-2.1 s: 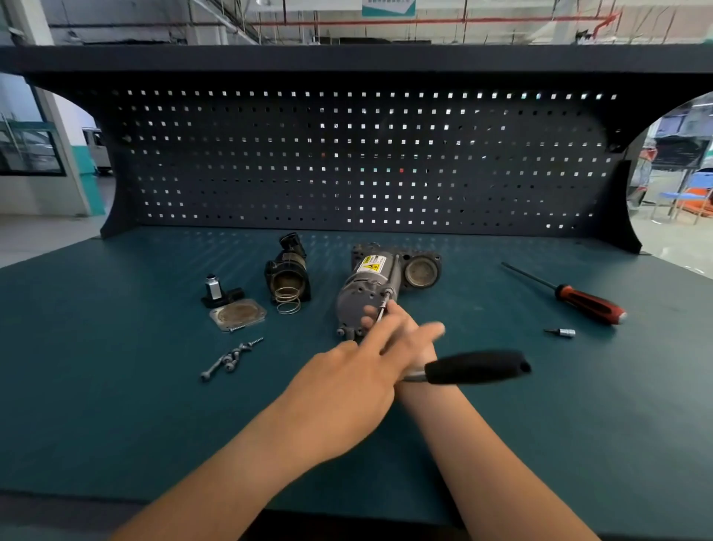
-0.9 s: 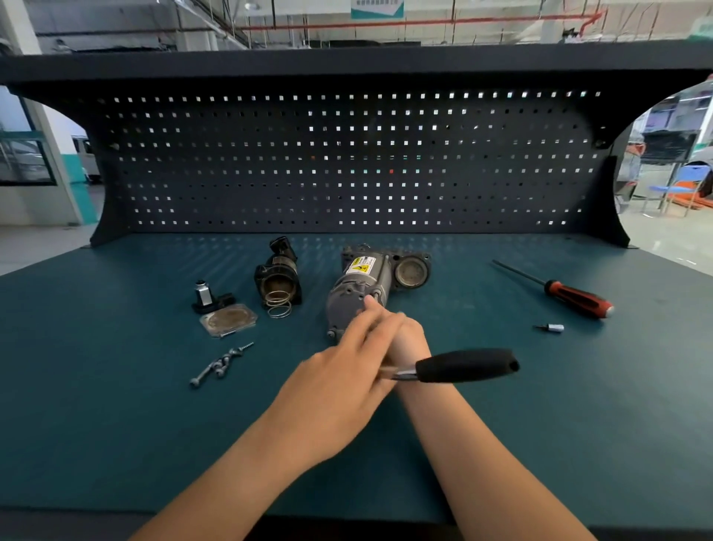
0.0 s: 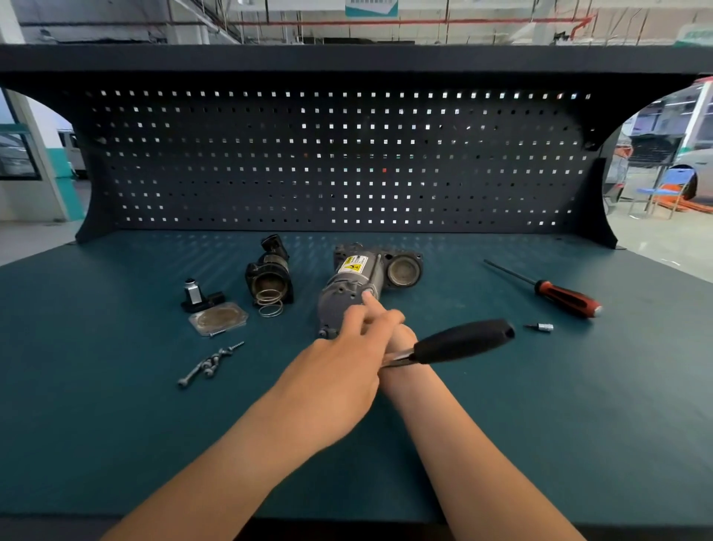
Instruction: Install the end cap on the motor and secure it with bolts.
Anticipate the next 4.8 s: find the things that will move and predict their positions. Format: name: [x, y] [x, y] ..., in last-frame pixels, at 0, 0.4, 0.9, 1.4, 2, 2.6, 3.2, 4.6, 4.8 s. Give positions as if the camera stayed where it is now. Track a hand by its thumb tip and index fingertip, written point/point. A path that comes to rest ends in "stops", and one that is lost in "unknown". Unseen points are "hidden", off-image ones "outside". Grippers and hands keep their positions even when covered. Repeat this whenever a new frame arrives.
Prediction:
ratchet wrench with black handle and extension: [410, 356] [271, 352] [317, 332] [288, 337] [285, 341] [396, 316] [321, 327] [276, 377] [257, 411]
left hand: [375, 347]/[410, 292] [328, 325]/[337, 316] [350, 357]/[382, 332] [346, 340]/[354, 317] [350, 351]/[370, 309] [361, 341]/[380, 345] [358, 334]/[369, 311] [270, 389]/[284, 390] [240, 386]/[239, 385]
right hand: [373, 307]/[370, 310] [354, 299]/[347, 314] [359, 301]/[343, 315] [360, 302]/[342, 313] [365, 300]/[344, 315] [363, 307]/[358, 311] [353, 299]/[341, 311] [379, 298]/[372, 298] [388, 292]/[385, 286]

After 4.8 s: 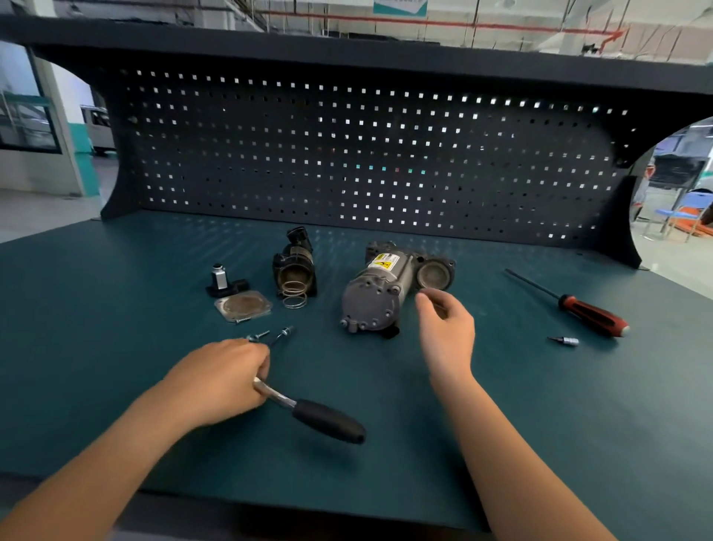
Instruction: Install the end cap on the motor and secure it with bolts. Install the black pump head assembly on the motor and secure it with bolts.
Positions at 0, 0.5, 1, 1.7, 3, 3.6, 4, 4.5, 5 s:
ratchet wrench with black handle and extension: [284, 400] [276, 394] [246, 388] stops
gray cylindrical motor with end cap: [384, 282] [382, 282] [407, 282] [413, 279] [381, 270] [374, 264] [373, 268] [408, 271] [458, 290]
left hand: [269, 375]/[269, 373] [258, 383]/[268, 380] [351, 315]/[350, 310] [390, 295]/[395, 321] [357, 259]/[363, 269] [353, 255]/[359, 263] [355, 258]/[360, 266] [400, 273]/[383, 238] [448, 332]/[439, 254]
right hand: [420, 294]/[417, 288] [384, 287]/[385, 272] [433, 292]/[427, 280] [400, 282]/[415, 285] [428, 226]/[425, 267] [357, 240]/[367, 245] [354, 246]/[363, 249] [406, 236]/[415, 216] [454, 245]/[458, 261]

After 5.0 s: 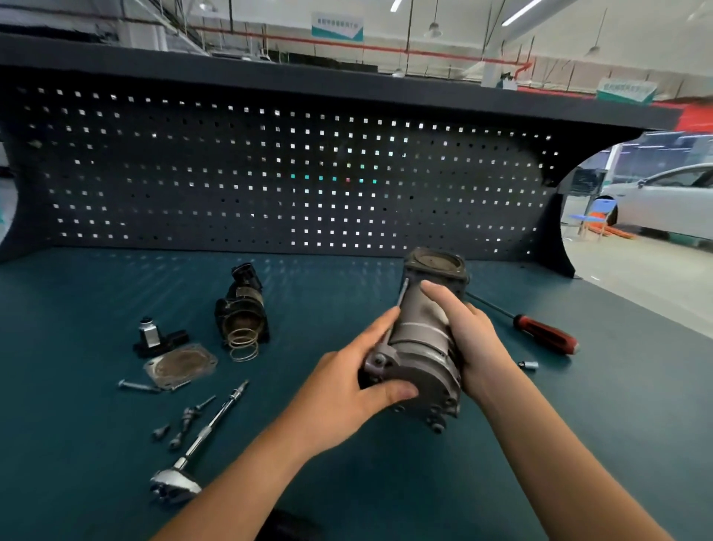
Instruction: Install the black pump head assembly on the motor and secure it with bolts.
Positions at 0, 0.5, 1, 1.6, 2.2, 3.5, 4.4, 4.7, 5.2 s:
ratchet wrench with black handle and extension: [184, 480] [184, 480] [184, 480] [184, 480] [184, 480] [184, 480] [184, 480] [184, 480] [267, 432]
gray cylindrical motor with end cap: [423, 338] [423, 351] [424, 351] [412, 347] [394, 338] [399, 324] [408, 326] stops
left hand: [418, 389]/[401, 303] [415, 443]/[393, 334] [433, 435]/[420, 333] [376, 413]/[376, 338] [348, 407]/[353, 369] [368, 395]/[359, 371] [389, 393]/[379, 376] [363, 381]/[361, 344] [294, 442]/[300, 412]
right hand: [415, 286]/[418, 298] [407, 323]/[424, 306] [418, 323]/[426, 301] [463, 312]/[457, 305] [415, 268]/[427, 263] [399, 318]/[435, 288] [427, 403]/[441, 401] [425, 406]/[444, 412] [448, 394]/[452, 346]

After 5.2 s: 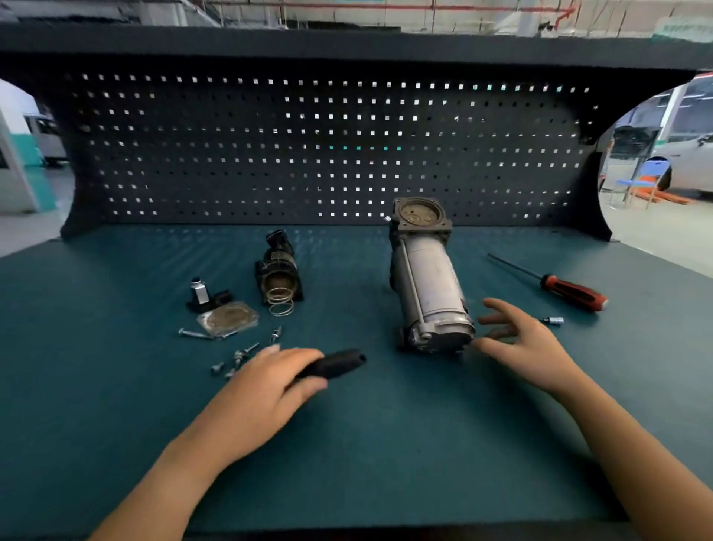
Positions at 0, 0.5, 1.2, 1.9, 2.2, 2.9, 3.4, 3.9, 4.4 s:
ratchet wrench with black handle and extension: [306, 369] [281, 427] [405, 487] [389, 492] [409, 509] [394, 479] [383, 484] [408, 488] [473, 465]
left hand: [331, 372]/[334, 351] [263, 391]/[264, 410] [466, 443]/[410, 481] [401, 454]/[377, 480] unknown
right hand: [471, 343]/[475, 300] [383, 379]/[359, 393] [419, 367]/[400, 368] [418, 355]/[406, 357] [416, 354]/[410, 358] [413, 353]/[405, 358] [410, 349]/[412, 359] [412, 344]/[411, 357] [415, 342]/[410, 366]

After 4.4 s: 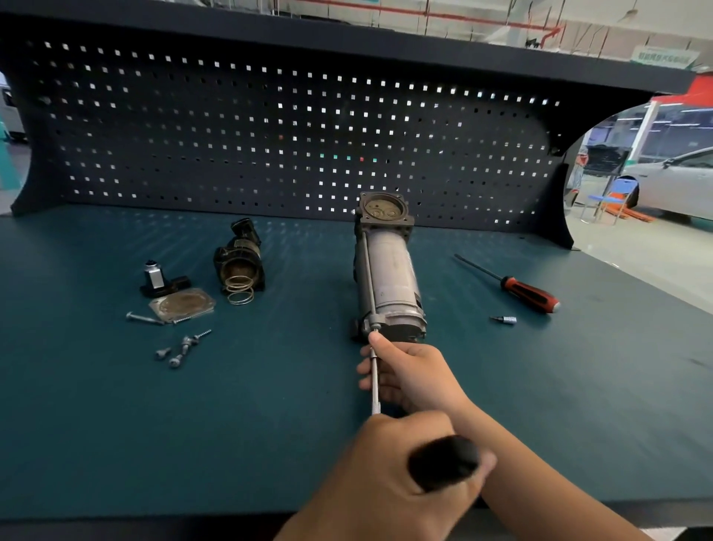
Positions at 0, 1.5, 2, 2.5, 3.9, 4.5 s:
ratchet wrench with black handle and extension: [407, 452] [390, 481] [263, 449] [393, 472] [262, 448] [370, 455]
left hand: [489, 469]/[466, 499] [444, 471]/[418, 461] [183, 371]/[214, 403] [433, 456]/[422, 445] [200, 373]/[225, 396] [414, 449]/[397, 430]
right hand: [365, 332]/[358, 356] [330, 329]/[328, 361] [330, 328]/[326, 357] [323, 326]/[333, 364] [330, 330]/[318, 347] [331, 331]/[322, 357]

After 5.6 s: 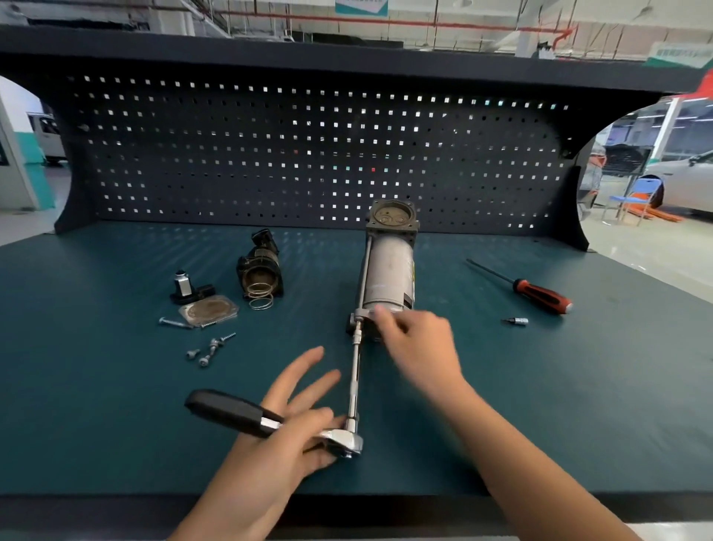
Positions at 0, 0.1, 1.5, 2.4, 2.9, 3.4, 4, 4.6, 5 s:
ratchet wrench with black handle and extension: [301, 432] [300, 428] [256, 399] [295, 407] [263, 384] [256, 395] [313, 419] [256, 392] [248, 392]
left hand: [336, 418]/[334, 345] [334, 403]/[327, 340] [312, 384]/[332, 355] [322, 396]/[384, 382] [313, 389]/[340, 336] [318, 374]/[327, 329] [332, 395]/[396, 400] [315, 388]/[326, 335] [311, 384]/[317, 330]
right hand: [377, 306]/[395, 348] [409, 269]/[415, 278] [361, 261]/[389, 268] [378, 257]/[395, 265] [371, 259]/[390, 263] stops

